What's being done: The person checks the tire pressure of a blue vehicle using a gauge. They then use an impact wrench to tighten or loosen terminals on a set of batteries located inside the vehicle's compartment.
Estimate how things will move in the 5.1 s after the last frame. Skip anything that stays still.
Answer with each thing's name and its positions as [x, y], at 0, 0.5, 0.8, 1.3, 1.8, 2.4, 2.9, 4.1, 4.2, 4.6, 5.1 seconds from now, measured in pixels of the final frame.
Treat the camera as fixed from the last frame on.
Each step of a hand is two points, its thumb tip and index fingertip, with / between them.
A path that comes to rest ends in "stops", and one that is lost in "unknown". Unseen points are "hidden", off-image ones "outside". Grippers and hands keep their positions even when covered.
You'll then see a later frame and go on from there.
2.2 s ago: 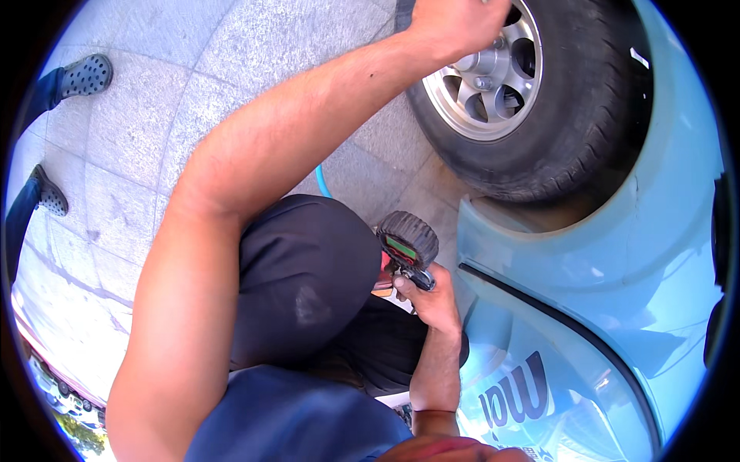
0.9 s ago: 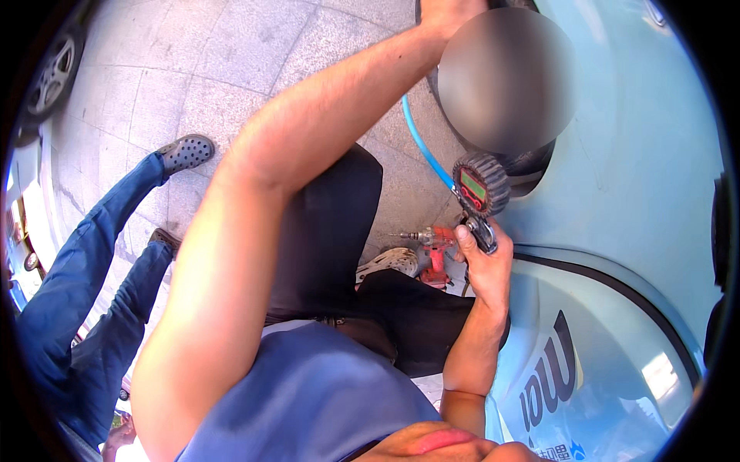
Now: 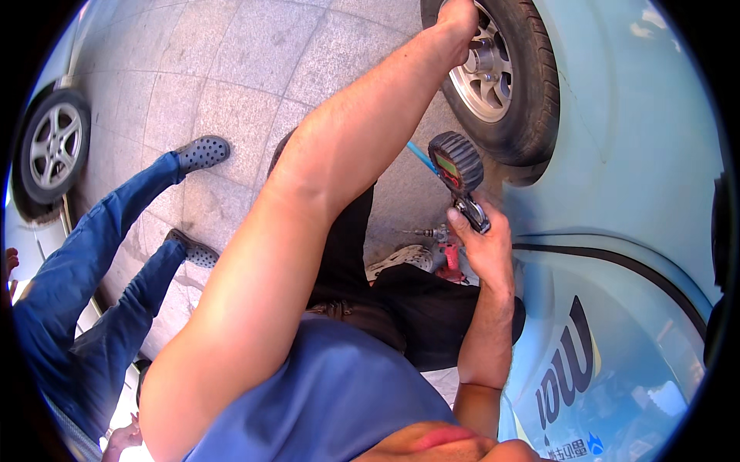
digital tire pressure gauge with blue hose: [456, 166] [464, 162] [489, 157] [485, 159] [476, 160] [481, 159] [471, 161] [438, 169] [438, 168] [438, 168] [467, 161]
right hand: [448, 213]/[459, 195] [451, 206]/[461, 192] [470, 201]/[475, 191] [467, 200]/[472, 194] [461, 205]/[470, 191] [464, 204]/[471, 193] [459, 205]/[468, 192] [438, 215]/[449, 194] [438, 215]/[451, 194] [438, 216]/[450, 194] [457, 207]/[470, 188]

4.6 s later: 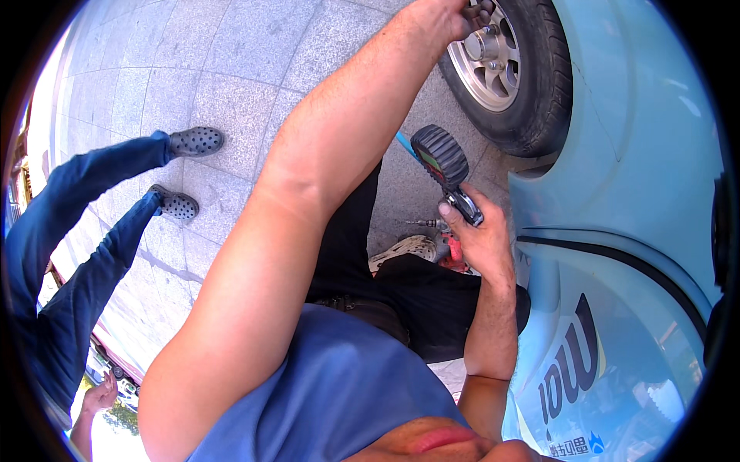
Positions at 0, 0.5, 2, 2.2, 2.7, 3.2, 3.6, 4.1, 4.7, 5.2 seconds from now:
digital tire pressure gauge with blue hose: [441, 158] [470, 151] [459, 287] [453, 337] [436, 385] [413, 381] [408, 368] [361, 426] outside outside
red cordless impact wrench: [452, 246] [452, 246] [452, 246] [452, 246] [452, 246] [453, 234] [463, 263] [464, 431] outside outside
left hand: outside outside [467, 2]/outside [466, 3]/outside outside [449, 214]/[443, 186] [461, 234]/[469, 213] [474, 394]/[503, 387] [459, 448]/[474, 446] [496, 461]/[506, 459]
right hand: [440, 208]/[453, 185] [460, 199]/[474, 179] [467, 326]/[491, 296] [455, 367]/[481, 343] [423, 407]/[446, 398] [396, 402]/[418, 395] [385, 382]/[395, 380] [340, 434]/[334, 430] outside outside

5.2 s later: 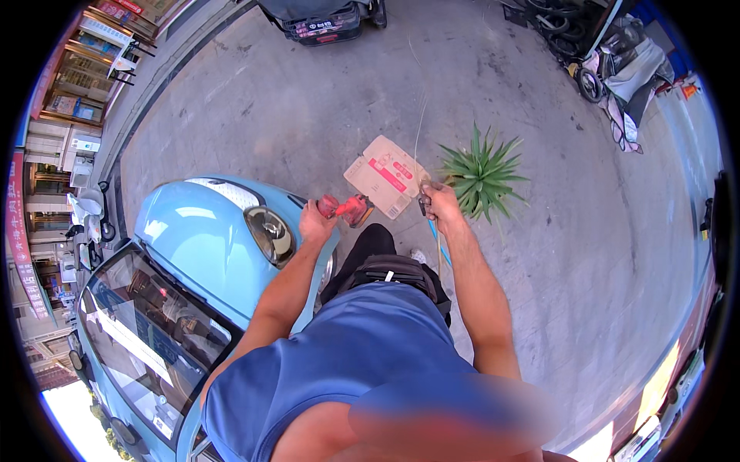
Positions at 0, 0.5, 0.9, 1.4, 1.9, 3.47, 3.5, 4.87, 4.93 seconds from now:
digital tire pressure gauge with blue hose: [425, 204] [416, 36] outside outside hidden hidden hidden hidden hidden
red cordless impact wrench: [343, 209] [318, 101] [361, 2] outside outside outside outside outside outside
left hand: [335, 217]/[318, 205] [311, 106]/[297, 97] [351, 6]/[341, 1] outside outside outside outside outside outside
right hand: [424, 188]/[423, 193] [461, 21]/[457, 23] outside outside outside outside outside outside outside

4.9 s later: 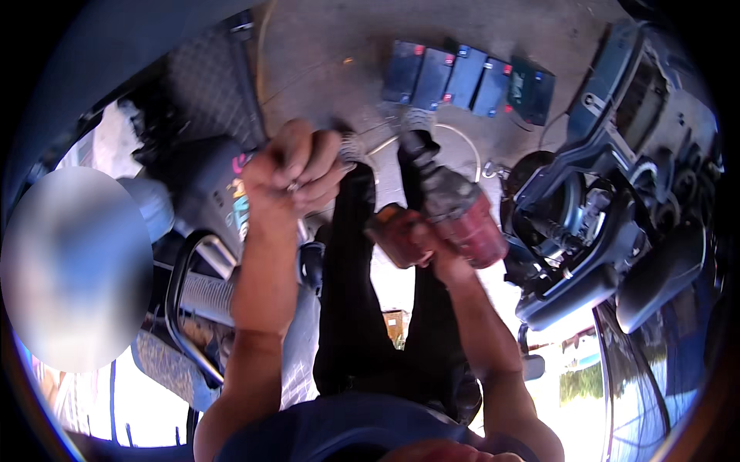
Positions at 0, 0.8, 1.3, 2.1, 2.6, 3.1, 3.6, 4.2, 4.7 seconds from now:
red cordless impact wrench: [445, 224] [486, 214] [513, 202] [513, 168] [516, 168] [522, 170] stops
short black battery cable with red cap: hidden [511, 111] [511, 111] hidden hidden hidden hidden hidden [523, 124]
left hand: [275, 173]/[284, 173] [404, 41]/[395, 47] [415, 14]/[394, 9] [528, 114]/[524, 101] [520, 125]/[535, 112] [521, 122]/[535, 113] [525, 115]/[535, 111] [522, 117]/[533, 113] [521, 120]/[531, 119]
right hand: [419, 232]/[428, 211] [466, 210]/[473, 204] [508, 194]/[498, 183] [514, 152]/[513, 155] [514, 148]/[522, 154] [529, 153]/[527, 157] [529, 154]/[533, 159] [519, 146]/[529, 150] [519, 149]/[522, 154]

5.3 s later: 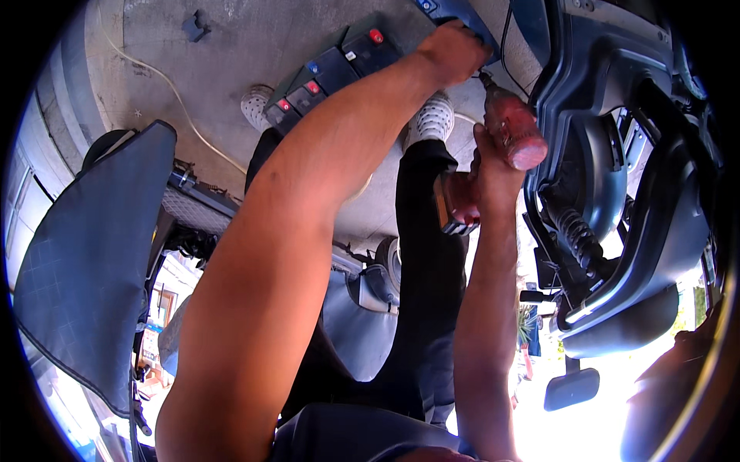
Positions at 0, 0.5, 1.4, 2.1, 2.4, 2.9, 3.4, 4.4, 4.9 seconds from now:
red cordless impact wrench: [499, 148] [508, 137] [499, 238] [306, 395] [301, 405] [278, 430] [260, 386] [277, 336] [285, 326]
short black battery cable with red cap: [479, 72] [457, 60] [366, 102] [239, 336] [232, 362] [250, 395] [253, 345] [277, 283] [284, 271]
left hand: [469, 63]/[474, 57] [484, 81]/[466, 69] [391, 153]/[393, 168] [257, 366]/[256, 359] [256, 387]/[254, 380] [255, 408]/[257, 405] [259, 351]/[258, 343] [289, 292]/[290, 284] [291, 279]/[293, 270]
right hand: [477, 129]/[492, 122] [482, 119]/[490, 121] [463, 241]/[474, 228] [309, 399]/[301, 391] [308, 415]/[289, 404] [275, 427]/[279, 414] [260, 388]/[246, 373] [270, 333]/[267, 323] [279, 324]/[274, 313]

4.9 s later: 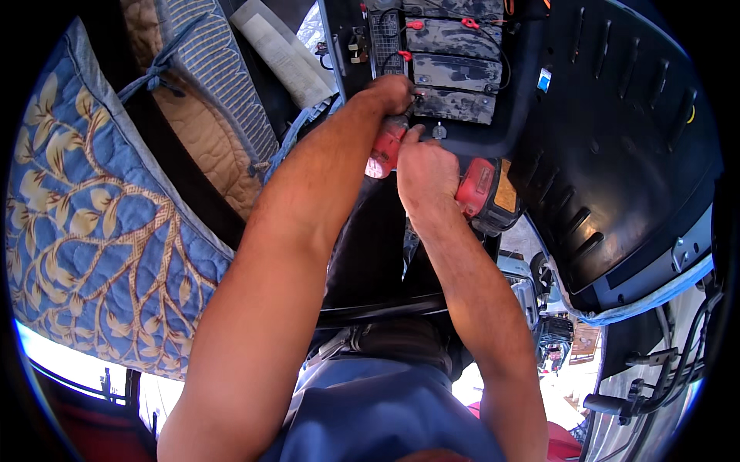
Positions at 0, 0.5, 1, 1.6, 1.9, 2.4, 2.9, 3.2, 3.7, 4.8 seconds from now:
red cordless impact wrench: [405, 159] [409, 158] [411, 154] [421, 148] [442, 135] [425, 71] [471, 94] [468, 103] [469, 102] [456, 111]
left hand: [409, 99]/[410, 94] [413, 95]/[402, 91] [412, 94]/[407, 85] [420, 100]/[409, 88] [419, 97]/[410, 86] [416, 88]/[414, 83] [429, 93]/[419, 89] stops
right hand: [418, 156]/[424, 129] [421, 151]/[429, 126] [424, 148]/[429, 145] [432, 152]/[437, 140] [435, 143]/[448, 126] [421, 81]/[387, 39] [461, 87]/[460, 82] [461, 96]/[459, 90] [463, 98]/[463, 93] [453, 111]/[457, 110]

